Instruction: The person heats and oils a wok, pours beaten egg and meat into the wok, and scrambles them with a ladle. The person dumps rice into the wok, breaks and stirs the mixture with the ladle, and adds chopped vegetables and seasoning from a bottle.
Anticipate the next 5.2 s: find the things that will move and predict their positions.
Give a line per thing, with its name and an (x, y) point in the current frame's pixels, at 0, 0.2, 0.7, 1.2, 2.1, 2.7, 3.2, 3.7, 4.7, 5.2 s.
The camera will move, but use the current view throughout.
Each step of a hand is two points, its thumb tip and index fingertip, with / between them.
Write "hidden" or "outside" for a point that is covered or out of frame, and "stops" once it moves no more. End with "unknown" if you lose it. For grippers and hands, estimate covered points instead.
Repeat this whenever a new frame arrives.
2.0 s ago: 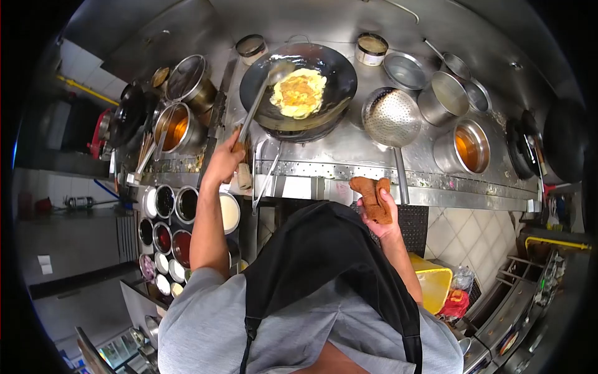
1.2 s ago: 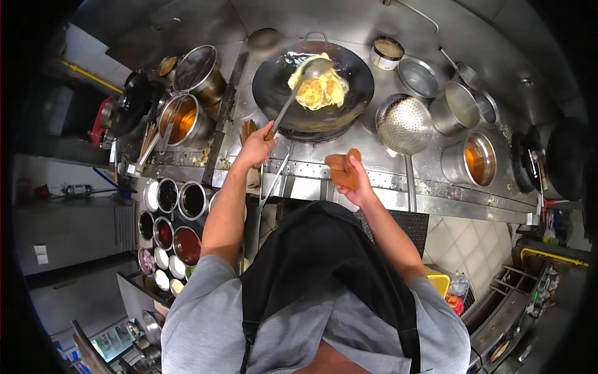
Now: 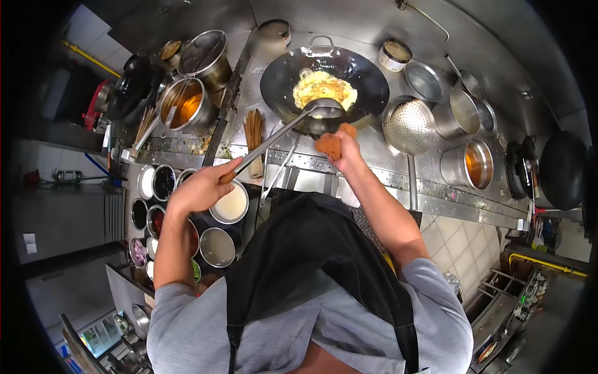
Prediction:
long steel ladle with wooden handle: (278, 136) (294, 123) (291, 128) (280, 95) (305, 102) (308, 124) (292, 98) (290, 124) (290, 140) (290, 132)
left hand: (230, 188)/(239, 156) (263, 173)/(268, 146) (248, 185)/(251, 156) (269, 148)/(261, 129) (284, 141)/(283, 123) (281, 172)/(281, 148) (282, 145)/(277, 124) (258, 178)/(259, 152) (255, 190)/(261, 160) (250, 189)/(254, 158)

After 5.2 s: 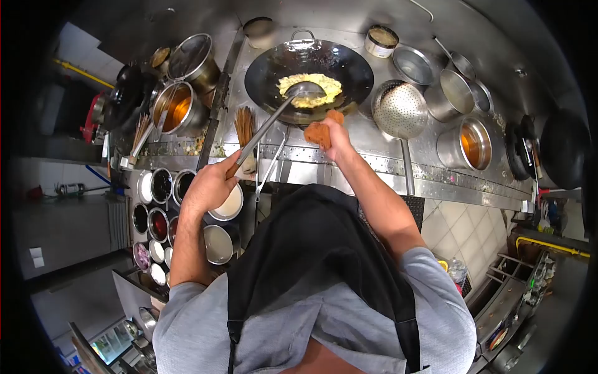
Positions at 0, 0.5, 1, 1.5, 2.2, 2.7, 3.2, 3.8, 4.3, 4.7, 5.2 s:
long steel ladle with wooden handle: (269, 122) (259, 87) (272, 94) (291, 102) (288, 91) (256, 107) (267, 97) (255, 133) (266, 121) (267, 125) (271, 110)
orange cloth: (320, 132) (318, 123) (318, 124) (318, 124) (318, 124) (319, 124) (318, 124) (315, 132) (319, 148) (317, 145) (323, 161)
left hand: (234, 181)/(236, 150) (247, 146)/(240, 125) (253, 149)/(249, 129) (260, 149)/(264, 124) (268, 138)/(268, 118) (227, 153)/(229, 129) (254, 142)/(250, 121) (213, 186)/(218, 159) (223, 183)/(227, 152) (233, 178)/(236, 150) (232, 174)/(233, 144)
right hand: (322, 120)/(317, 121) (319, 113)/(313, 115) (320, 114)/(314, 115) (319, 114)/(314, 115) (320, 114)/(313, 116) (320, 113)/(314, 115) (320, 113)/(313, 115) (318, 119)/(316, 121) (323, 136)/(317, 136) (319, 130)/(314, 130) (325, 149)/(316, 148)

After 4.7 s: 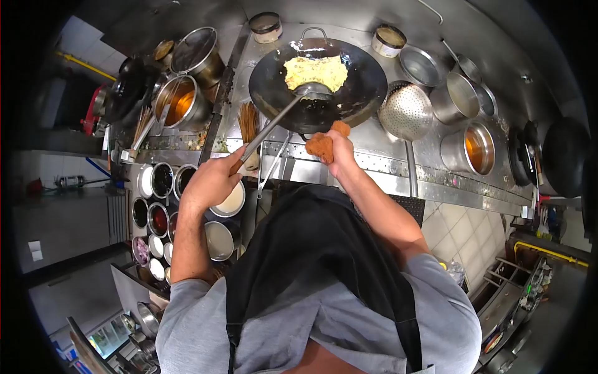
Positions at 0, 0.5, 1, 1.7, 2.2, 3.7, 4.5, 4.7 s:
long steel ladle with wooden handle: (274, 122) (278, 108) (256, 101) (442, 120) (472, 158) (269, 118) (271, 95) (287, 100)
black two-handled wok: (318, 85) (317, 89) (316, 70) (328, 69) (328, 69) (317, 81) (317, 77) (315, 71)
orange cloth: (322, 144) (327, 160) (324, 123) (343, 171) (344, 180) stops
left hand: (238, 176)/(241, 148) (236, 172)/(238, 142) (232, 159)/(228, 135) (408, 148)/(408, 123) (459, 171)/(456, 152) (224, 178)/(229, 148) (253, 154)/(246, 132) (275, 152)/(268, 132)
right hand: (326, 129)/(320, 129) (330, 148)/(321, 147) (325, 109)/(321, 115) (343, 184)/(353, 170) (377, 210)/(392, 198) (316, 129)/(322, 130) (309, 127)/(316, 129) (307, 120)/(313, 122)

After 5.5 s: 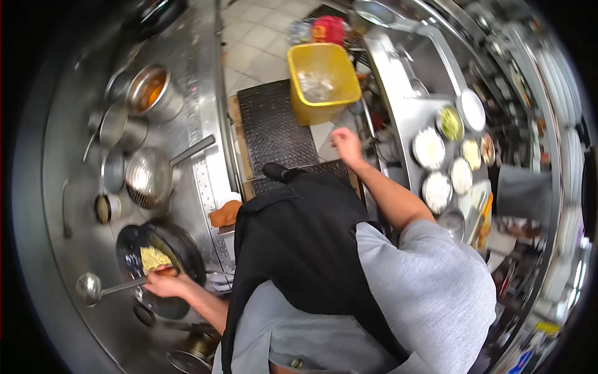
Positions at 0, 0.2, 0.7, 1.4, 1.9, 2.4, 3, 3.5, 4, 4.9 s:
long steel ladle with wooden handle: (121, 286) (94, 272) (94, 263) (129, 304) (144, 300) (168, 301) (211, 331) (189, 315) (180, 302) hidden
steel rice bowl: (461, 176) (461, 176) (461, 176) (459, 178) (478, 146) (230, 106) (139, 289) (87, 207) (402, 85) (416, 98)
left hand: (150, 271)/(151, 273) (119, 257)/(121, 258) (114, 245)/(116, 248) (137, 273)/(138, 278) (169, 289)/(167, 291) (201, 302)/(190, 305) (245, 333)/(229, 339) (225, 332)/(205, 327) (207, 322)/(193, 320) (414, 146)/(415, 148)
right hand: (333, 136)/(331, 136) (399, 171)/(397, 170) (433, 209)/(427, 207) (463, 196)/(461, 195) (491, 157)/(488, 150) (243, 91)/(244, 93) (140, 279)/(140, 279) (99, 195)/(104, 192) (399, 101)/(398, 101) (429, 195)/(425, 194)

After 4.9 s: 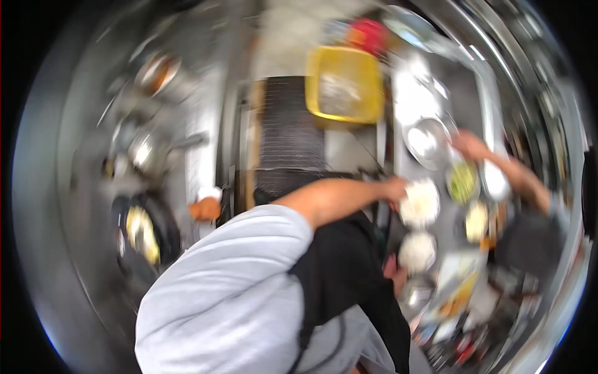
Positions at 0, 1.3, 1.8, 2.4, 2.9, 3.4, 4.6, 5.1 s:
orange cloth: (205, 209) (205, 209) (205, 209) (205, 209) (205, 209) (205, 209) (168, 219) (166, 242)
steel rice bowl: (419, 203) (102, 260) (100, 291) (172, 134) (434, 150) (430, 135) hidden hidden
steel rice bowl: (417, 252) (99, 220) (98, 233) (169, 138) (433, 153) (433, 136) hidden hidden
left hand: (405, 197)/(407, 200) (114, 266)/(114, 266) (113, 298)/(114, 300) (170, 165)/(180, 166) (224, 141)/(228, 139) (176, 296)/(168, 300) (153, 290)/(142, 286) (162, 300)/(148, 292)
right hand: (403, 254)/(400, 250) (105, 202)/(104, 200) (103, 222)/(102, 221) (219, 131)/(220, 128) (428, 173)/(430, 170) (295, 145)/(296, 144) (149, 218)/(161, 227) (149, 245)/(156, 245)

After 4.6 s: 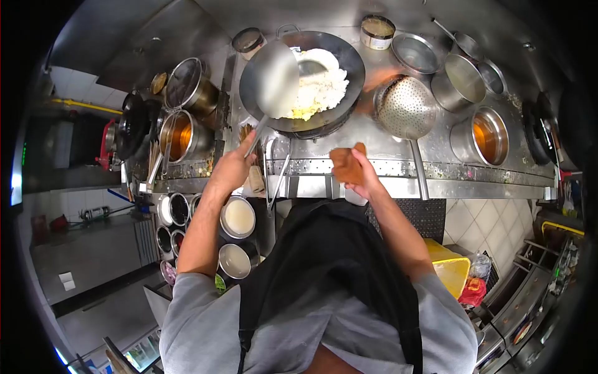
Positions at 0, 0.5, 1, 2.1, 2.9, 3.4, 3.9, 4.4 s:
long steel ladle with wooden handle: (264, 122) (261, 135) (243, 149) (271, 151) (267, 61) (256, 42) (271, 42) (263, 74)
black two-handled wok: (303, 81) (301, 82) (305, 102) (306, 92) (301, 80) (303, 81) (305, 80) (302, 98)
orange cloth: (348, 165) (307, 139) (324, 167) (324, 149) (321, 139) (321, 138) (322, 138) (317, 167)
left hand: (255, 157)/(254, 131) (244, 175)/(248, 146) (206, 209)/(208, 180) (245, 198)/(255, 188) (237, 20)/(235, 28) outside/(216, 12) outside/(232, 9) (206, 11)/(207, 21)
right hand: (356, 150)/(339, 158) (307, 124)/(304, 127) (319, 152)/(318, 148) (321, 139)/(318, 137) (318, 127)/(311, 129) (319, 127)/(311, 129) (316, 125)/(312, 127) (314, 158)/(307, 155)

